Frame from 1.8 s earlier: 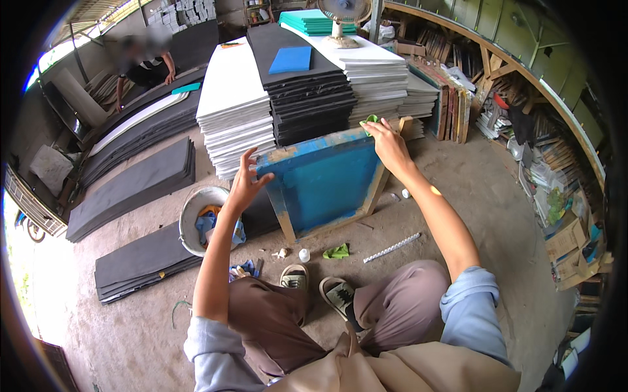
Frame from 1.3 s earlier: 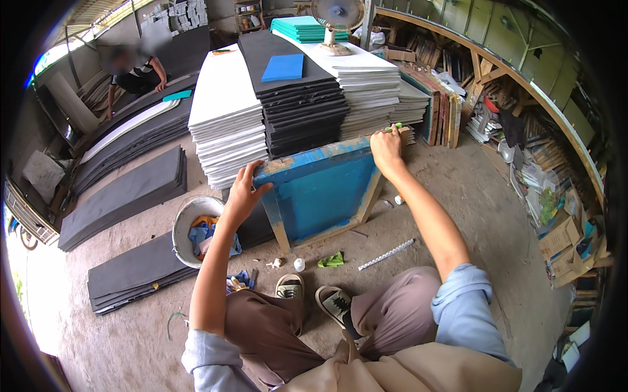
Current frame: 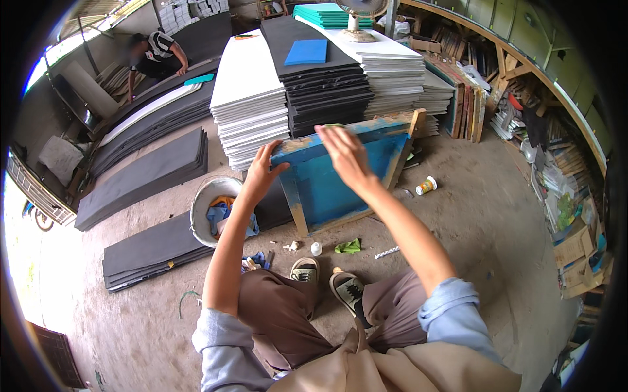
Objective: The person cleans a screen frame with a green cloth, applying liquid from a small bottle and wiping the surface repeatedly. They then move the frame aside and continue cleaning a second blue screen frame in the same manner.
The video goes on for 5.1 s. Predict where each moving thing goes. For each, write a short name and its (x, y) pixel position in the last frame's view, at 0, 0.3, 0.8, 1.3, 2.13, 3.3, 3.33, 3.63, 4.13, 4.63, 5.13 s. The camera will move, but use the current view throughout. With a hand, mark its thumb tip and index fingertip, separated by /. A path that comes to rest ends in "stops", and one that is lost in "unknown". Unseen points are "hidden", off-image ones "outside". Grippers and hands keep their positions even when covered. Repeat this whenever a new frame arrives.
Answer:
wooden screen frame with blue mesh: (341, 178) (342, 178) (351, 178) (357, 176) (360, 158) (344, 148) (343, 148) (339, 149) (328, 156) stops
stained green cloth: (334, 127) (392, 118) (393, 136) (443, 133) (405, 153) (386, 156) (385, 159) (388, 198) (383, 173) (379, 126) (378, 159)
left hand: (287, 164)/(281, 140) (289, 165)/(281, 139) (315, 155)/(303, 133) (372, 151)/(354, 129) (365, 139)/(349, 120) (347, 112)/(334, 96) (346, 112)/(334, 96) (331, 109)/(335, 93) (311, 143)/(322, 116) (303, 208)/(299, 180) (303, 230)/(287, 207)
right hand: (336, 142)/(323, 126) (378, 132)/(377, 118) (394, 144)/(388, 131) (440, 137)/(440, 131) (402, 157)/(406, 151) (371, 168)/(385, 156) (371, 170)/(383, 157) (371, 208)/(383, 194) (370, 189)/(375, 171) (372, 146)/(369, 130) (380, 172)/(372, 166)

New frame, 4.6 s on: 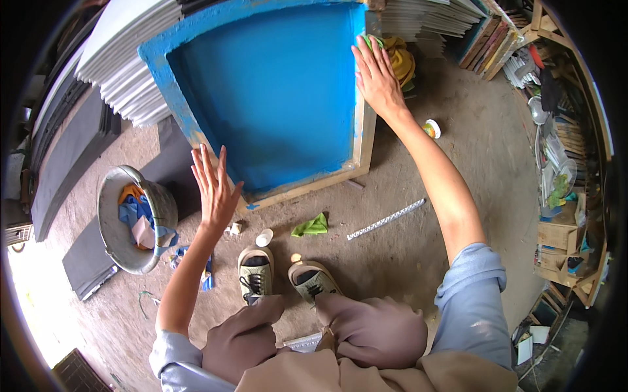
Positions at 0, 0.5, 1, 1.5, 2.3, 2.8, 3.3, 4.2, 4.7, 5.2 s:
stained green cloth: (373, 42) (363, 92) (360, 166) (347, 170) (268, 199) (203, 104) (234, 150) (270, 177) (292, 221) (166, 259)
left hand: (239, 183)/(222, 147) (245, 209)/(215, 184) (247, 213)/(218, 186) (245, 212)/(223, 191) (236, 214)/(239, 199) (242, 222)/(234, 196) (238, 214)/(234, 189) (243, 205)/(239, 180) (264, 253)/(259, 228) (159, 272)/(148, 259)
right hand: (356, 74)/(352, 48) (364, 113)/(352, 104) (361, 179)/(353, 160) (328, 178)/(347, 161) (275, 203)/(263, 199) (215, 114)/(189, 114) (249, 163)/(222, 166) (274, 182)/(268, 176) (371, 228)/(352, 217) (216, 220)/(207, 215)

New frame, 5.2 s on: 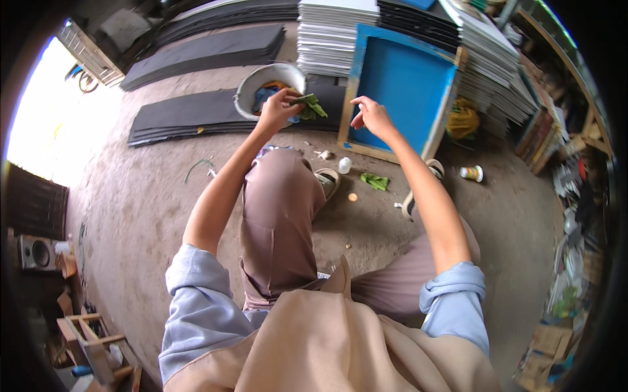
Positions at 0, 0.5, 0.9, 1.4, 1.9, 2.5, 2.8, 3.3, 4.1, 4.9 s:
stained green cloth: (309, 106) (284, 160) stops
green cloth: (375, 181) (375, 181) (375, 181) (371, 179) (396, 125) (404, 112) (377, 130) (354, 117) (393, 139) (381, 135)
left hand: (300, 106)/(299, 97) (281, 163)/(277, 160) (286, 171)/(277, 157) (341, 163)/(345, 149) (397, 131)/(389, 118) (408, 92)/(396, 98) (399, 110)/(391, 119) (368, 107)/(365, 112) (382, 118)/(381, 114) (388, 121)/(389, 116)
right hand: (359, 103)/(351, 103) (305, 163)/(303, 158) (308, 162)/(304, 156) (375, 184)/(375, 174) (393, 116)/(392, 119) (443, 107)/(430, 112) (383, 120)/(384, 112) (388, 128)/(390, 114) (396, 120)/(395, 119) (386, 124)/(387, 116)

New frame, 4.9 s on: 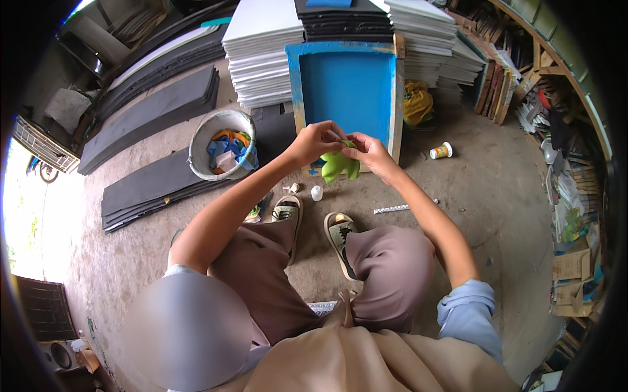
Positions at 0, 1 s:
green cloth: (339, 165) (339, 184)
left hand: (343, 146)/(341, 139) (323, 202)/(319, 192)
right hand: (342, 150)/(339, 139) (339, 179)/(337, 178)

